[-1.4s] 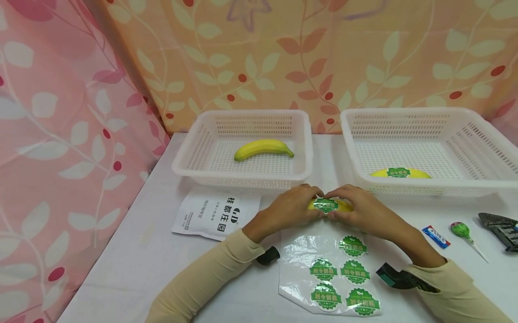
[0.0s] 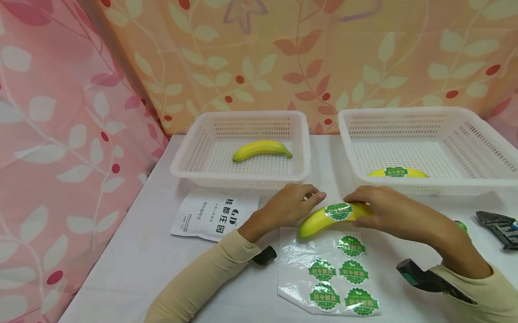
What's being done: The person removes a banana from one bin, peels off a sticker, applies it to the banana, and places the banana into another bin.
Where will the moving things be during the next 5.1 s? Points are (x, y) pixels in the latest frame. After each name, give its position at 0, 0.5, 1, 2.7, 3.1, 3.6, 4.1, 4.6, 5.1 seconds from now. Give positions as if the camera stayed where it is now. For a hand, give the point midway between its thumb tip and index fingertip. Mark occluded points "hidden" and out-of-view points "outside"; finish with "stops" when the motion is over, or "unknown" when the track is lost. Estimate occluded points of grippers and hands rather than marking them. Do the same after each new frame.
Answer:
yellow banana: (339, 214) (395, 194) (415, 182) (400, 158) (396, 161) (391, 161) stops
round green sticker: (338, 212) (395, 191) (416, 179) (392, 155) (389, 158) stops
left hand: (324, 198) (337, 199) (362, 175) (366, 171) (366, 171) (366, 171) (365, 171) (364, 175) (264, 154)
right hand: (348, 215) (403, 197) (423, 183) (407, 159) (406, 160) (398, 158) (386, 175) (384, 183) (384, 183)

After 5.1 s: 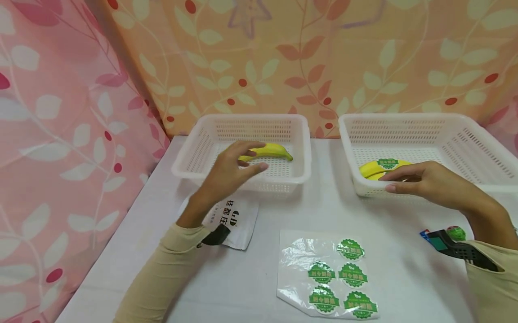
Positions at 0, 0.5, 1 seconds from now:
left hand: (265, 156) (192, 151) (182, 160)

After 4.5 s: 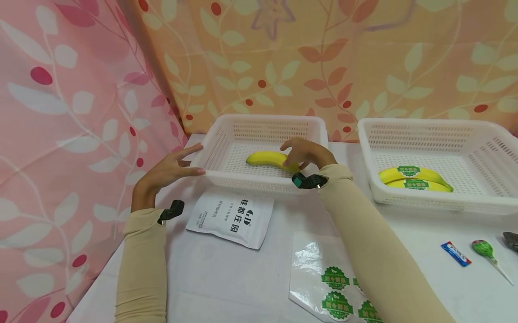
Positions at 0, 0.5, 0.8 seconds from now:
yellow banana: (273, 159) (272, 158) (273, 148)

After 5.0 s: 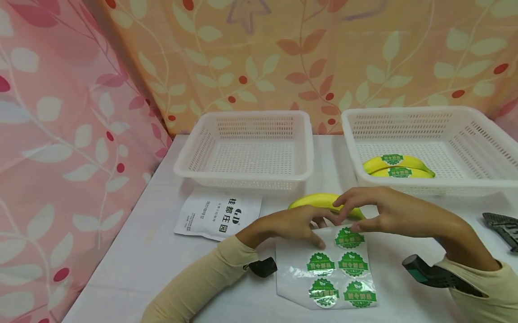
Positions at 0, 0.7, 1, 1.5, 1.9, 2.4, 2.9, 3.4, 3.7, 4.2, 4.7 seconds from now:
round green sticker: (349, 238) (347, 227) (346, 224) (343, 221) (338, 210) (330, 203) (324, 200) (322, 205) stops
glossy white sticker sheet: (325, 265) (323, 254) (323, 254) (325, 271) stops
left hand: (334, 238) (332, 227) (332, 229) (341, 237) (336, 208) (329, 201) (324, 203) (322, 204) (322, 204) (322, 203) (320, 210)
right hand: (343, 229) (346, 234) (344, 229) (342, 222) (342, 211) (334, 204) (330, 199) (328, 205) (330, 205) (322, 209) (322, 212)

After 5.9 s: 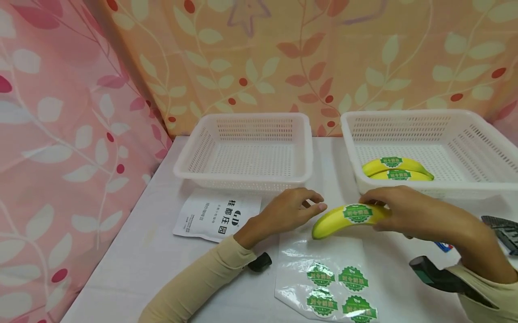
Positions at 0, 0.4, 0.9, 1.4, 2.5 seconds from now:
yellow banana: (356, 215) (421, 194) (434, 189) (433, 187) (405, 136)
round green sticker: (358, 213) (423, 190) (436, 186) (435, 184) (405, 132)
left hand: (325, 206) (330, 210) (360, 196) (370, 168) (369, 170)
right hand: (365, 218) (432, 198) (444, 192) (443, 190) (417, 136)

